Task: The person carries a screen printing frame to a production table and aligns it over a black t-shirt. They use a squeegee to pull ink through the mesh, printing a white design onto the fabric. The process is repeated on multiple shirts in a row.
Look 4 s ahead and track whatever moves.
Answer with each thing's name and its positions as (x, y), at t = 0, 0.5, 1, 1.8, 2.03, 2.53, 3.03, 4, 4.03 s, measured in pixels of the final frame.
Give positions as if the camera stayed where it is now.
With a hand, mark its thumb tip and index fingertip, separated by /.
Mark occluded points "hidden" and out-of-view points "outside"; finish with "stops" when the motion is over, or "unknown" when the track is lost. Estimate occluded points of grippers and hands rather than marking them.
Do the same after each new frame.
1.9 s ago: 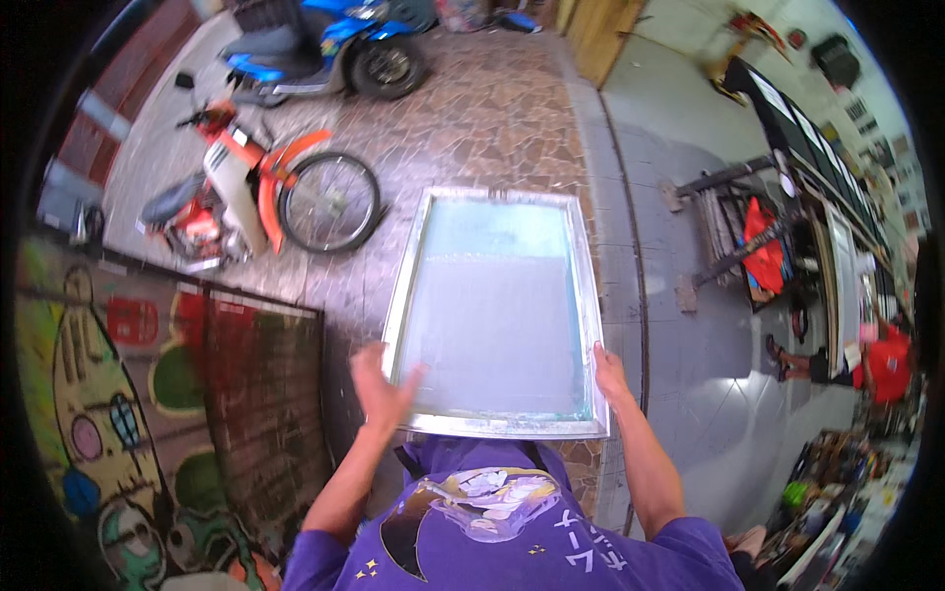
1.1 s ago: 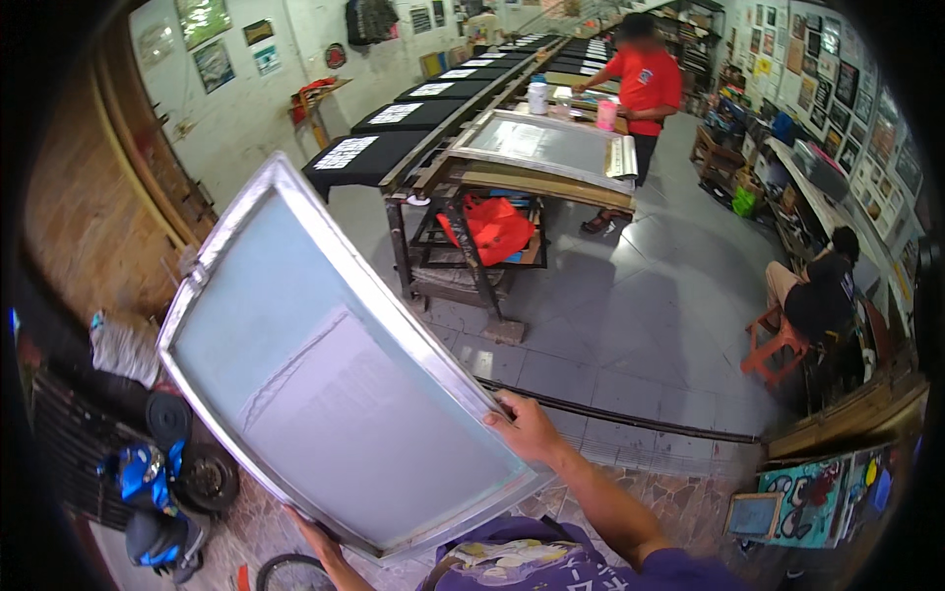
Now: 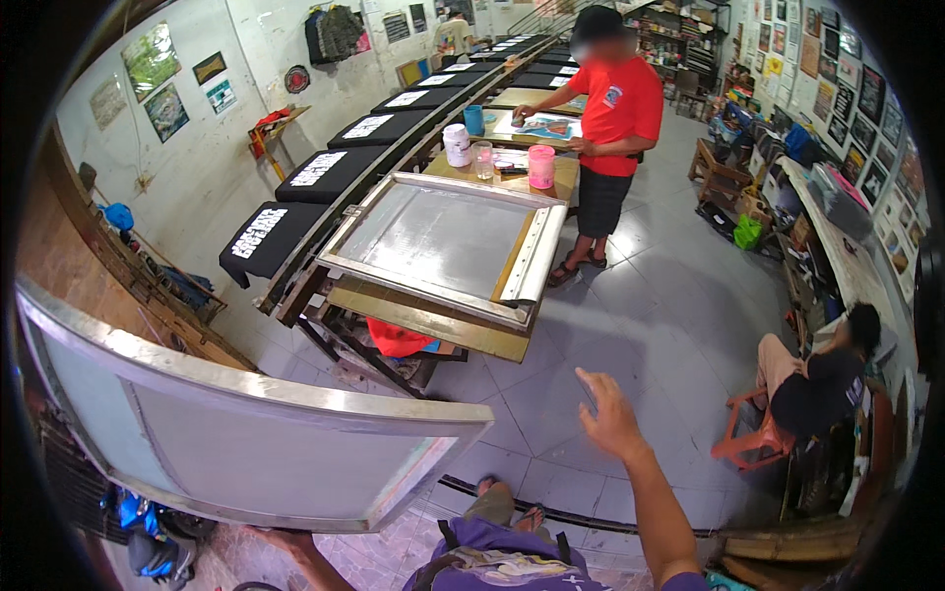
aluminum screen printing frame with blue-gray mesh: (229, 440) (273, 467) (265, 512) outside hidden hidden hidden hidden hidden
aluminum squeegee with yellow blade: (533, 256) (533, 256) (530, 249) (417, 197) (384, 210) (389, 222) (392, 224) (438, 155) (441, 154)
left hand: (242, 530)/(245, 500) (308, 553)/(297, 526) outside (603, 562)/(560, 585) unknown
right hand: (584, 410)/(581, 373) (570, 259)/(546, 249) (548, 255)/(532, 246) (431, 195)/(424, 189) (399, 205)/(388, 200) (400, 214)/(390, 214) (405, 219)/(391, 214) (436, 143)/(428, 161) (440, 142)/(430, 162)

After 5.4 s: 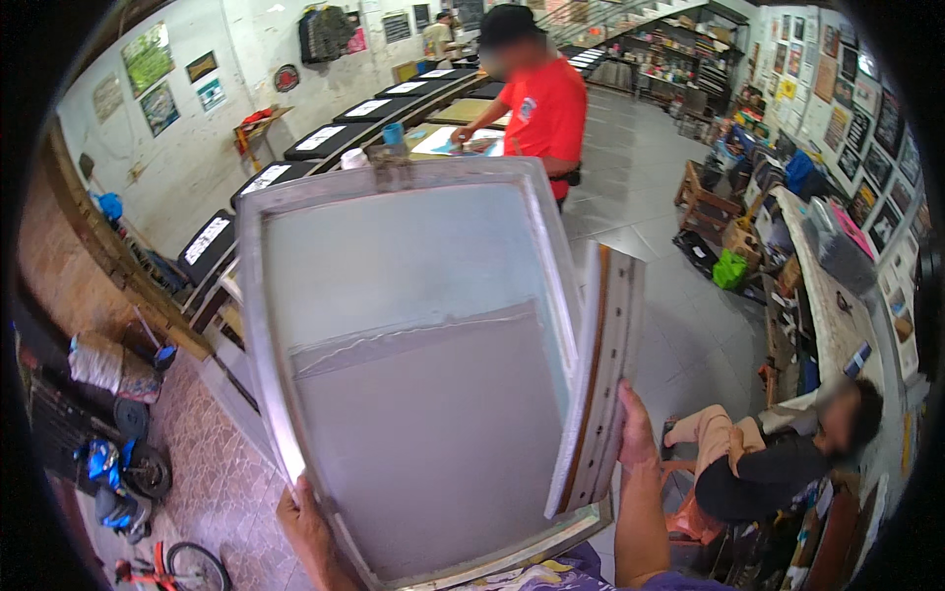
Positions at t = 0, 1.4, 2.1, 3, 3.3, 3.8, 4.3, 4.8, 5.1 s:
aluminum screen printing frame with blue-gray mesh: (421, 369) (689, 182) (667, 126) (648, 91) (642, 82) (633, 69) (639, 67) (634, 61) (634, 57)
aluminum squeegee with yellow blade: (598, 384) (756, 227) (719, 150) (684, 110) (677, 97) (665, 81) (667, 80) (660, 70) (657, 65)
left hand: (300, 478)/(316, 489) (634, 167)/(626, 183) (623, 114)/(624, 129) (617, 82)/(617, 91) (614, 74)/(615, 83) (608, 67)/(610, 72) (617, 62)/(616, 66) (616, 59)/(614, 61) (618, 55)/(615, 57)
right hand: (623, 383)/(595, 381) (767, 222)/(758, 230) (726, 147)/(719, 154) (689, 108)/(683, 111) (681, 94)/(676, 99) (668, 77)/(665, 83) (669, 78)/(667, 81) (663, 68)/(660, 71) (659, 63)/(658, 66)

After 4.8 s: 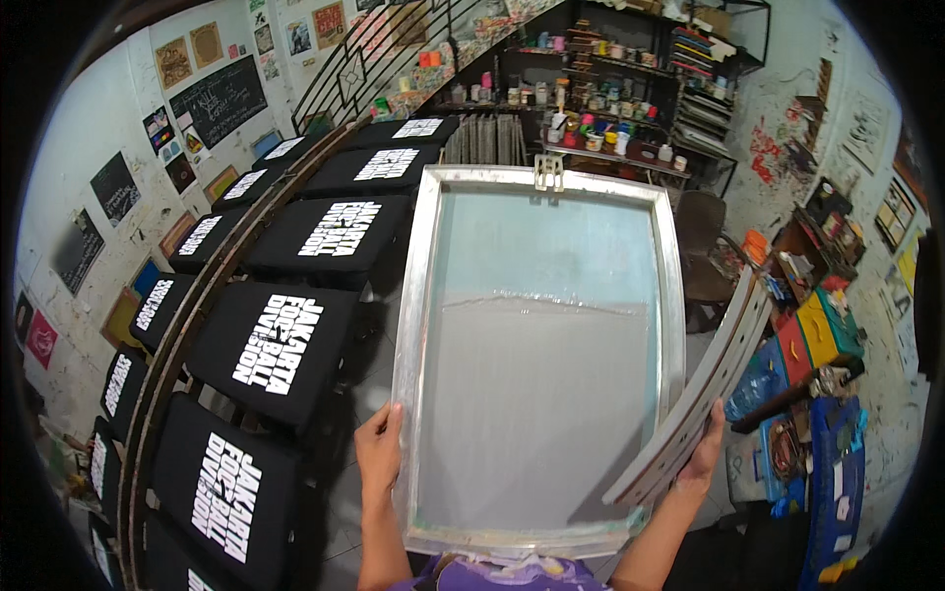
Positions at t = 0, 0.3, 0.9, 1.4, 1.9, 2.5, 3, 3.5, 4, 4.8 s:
aluminum screen printing frame with blue-gray mesh: (539, 359) (541, 238) (549, 153) (506, 119) (477, 101) (432, 94) (405, 92) (364, 98) (325, 110) (269, 131)
aluminum squeegee with yellow blade: (698, 396) (670, 270) (624, 168) (570, 122) (530, 101) (462, 85) (430, 82) (383, 91) (334, 103) (277, 120)
left hand: (402, 406)/(400, 400) (443, 273)/(434, 273) (488, 168)/(481, 173) (469, 137)/(461, 142) (453, 114)/(443, 117) (428, 108)/(419, 115) (401, 102)/(393, 109) (370, 101)/(363, 107) (335, 110)/(330, 117) (281, 131)/(278, 139)
right hand: (722, 403)/(696, 387) (687, 269)/(667, 269) (636, 165)/(625, 172) (576, 116)/(571, 125) (537, 94)/(533, 101) (466, 78)/(461, 87) (432, 75)/(427, 84) (386, 84)/(381, 92) (337, 95)/(333, 104) (277, 115)/(274, 124)

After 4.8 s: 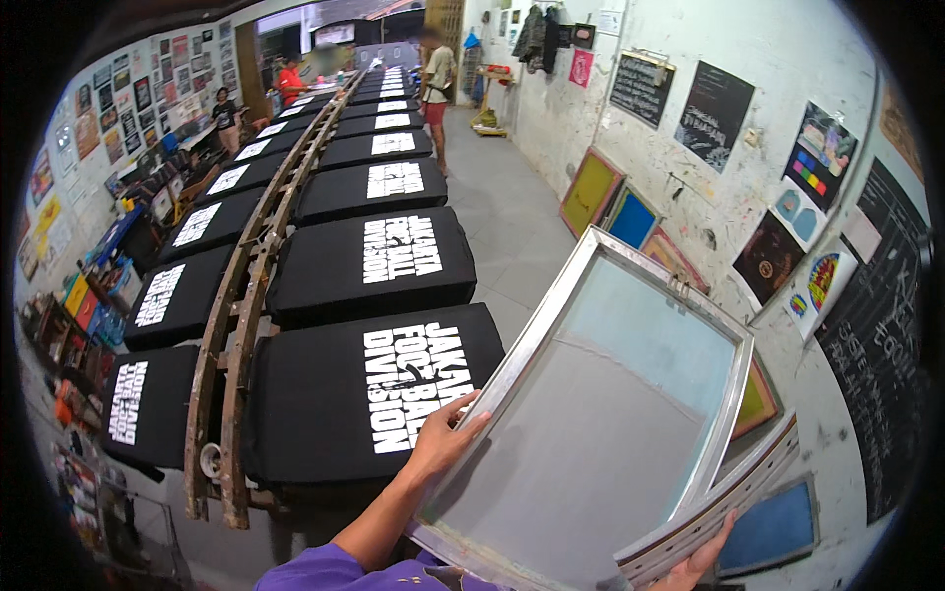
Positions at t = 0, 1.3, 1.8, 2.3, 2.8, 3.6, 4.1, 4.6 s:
aluminum screen printing frame with blue-gray mesh: (602, 418) (526, 277) (445, 390) (390, 417) (390, 409) (382, 426) (381, 411) (384, 408)
aluminum squeegee with yellow blade: (716, 510) (607, 226) (442, 272) (379, 301) (381, 300) (391, 252) (372, 265) (427, 361)
left hand: (487, 415)/(473, 391) (518, 324)/(494, 332) (502, 477)/(489, 498) (439, 501)/(430, 519) (441, 500)/(439, 518) (423, 511)/(425, 526) (413, 501)/(413, 513) (416, 497)/(416, 507)
right hand: (735, 512)/(716, 494) (614, 215)/(595, 225) (446, 252)/(437, 275) (379, 281)/(375, 302) (382, 280)/(380, 301) (423, 254)/(402, 260) (427, 273)/(411, 266) (439, 321)/(426, 314)

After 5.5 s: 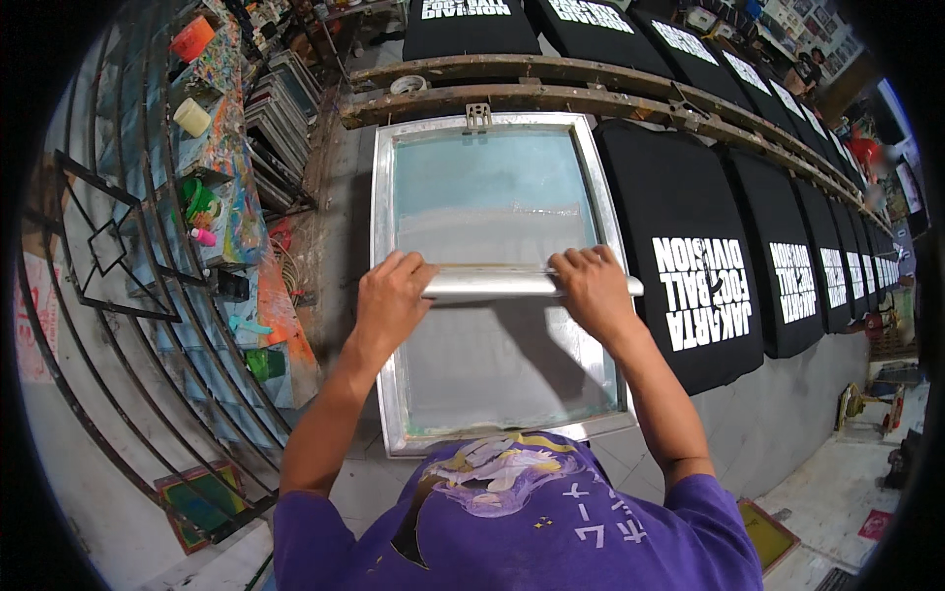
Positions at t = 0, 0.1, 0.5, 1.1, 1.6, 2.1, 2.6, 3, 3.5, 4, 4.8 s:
aluminum squeegee with yellow blade: (505, 282) (498, 260) (495, 221) (510, 317) (511, 415) (514, 439) (514, 419) (515, 433) (507, 357) (499, 234) (509, 421)
left hand: (427, 300)/(435, 272) (421, 274)/(427, 248) (424, 234)/(426, 214) (431, 343)/(430, 310) (433, 445)/(446, 420) (441, 457)/(446, 432) (453, 452)/(449, 428) (449, 455)/(446, 434) (426, 370)/(439, 348) (420, 268)/(407, 240) (385, 418)/(372, 409)
right hand: (567, 275)/(563, 270) (582, 251)/(577, 246) (570, 216)/(569, 209) (603, 309)/(606, 300) (600, 413)/(595, 405) (599, 428)/(595, 417) (599, 422)/(594, 412) (601, 426)/(597, 416) (588, 347)/(586, 338) (590, 244)/(588, 219) (619, 404)/(643, 373)

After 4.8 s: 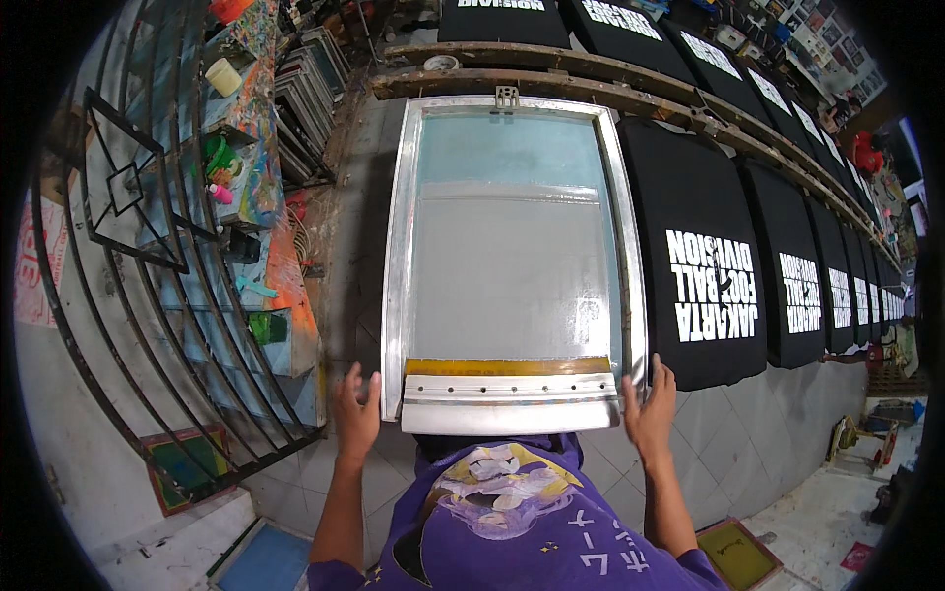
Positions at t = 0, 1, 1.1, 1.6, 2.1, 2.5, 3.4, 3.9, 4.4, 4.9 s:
aluminum screen printing frame with blue-gray mesh: (511, 248) (658, 296) (698, 334) (749, 376) (734, 327) (702, 283) (716, 261) (713, 262) (726, 267) (726, 267)
aluminum squeegee with yellow blade: (509, 396) (605, 450) (630, 473) (670, 480) (698, 443) (695, 402) (704, 385) (697, 383) (696, 374) (713, 361)
left hand: (384, 380)/(372, 371) (526, 388)/(511, 358) (574, 401)/(560, 368) (667, 406)/(655, 380) (654, 394)/(635, 377) (625, 367)/(606, 354) (634, 349)/(610, 342) (623, 347)/(600, 340) (644, 345)/(629, 339) (688, 379)/(688, 353)
right hand: (622, 387)/(648, 359) (746, 419)/(727, 416) (760, 454)/(747, 450) (769, 484)/(756, 482) (789, 404)/(771, 408) (781, 338)/(767, 352) (777, 317)/(765, 328) (770, 320)/(765, 318) (748, 394)/(746, 374) (756, 362)/(758, 347)

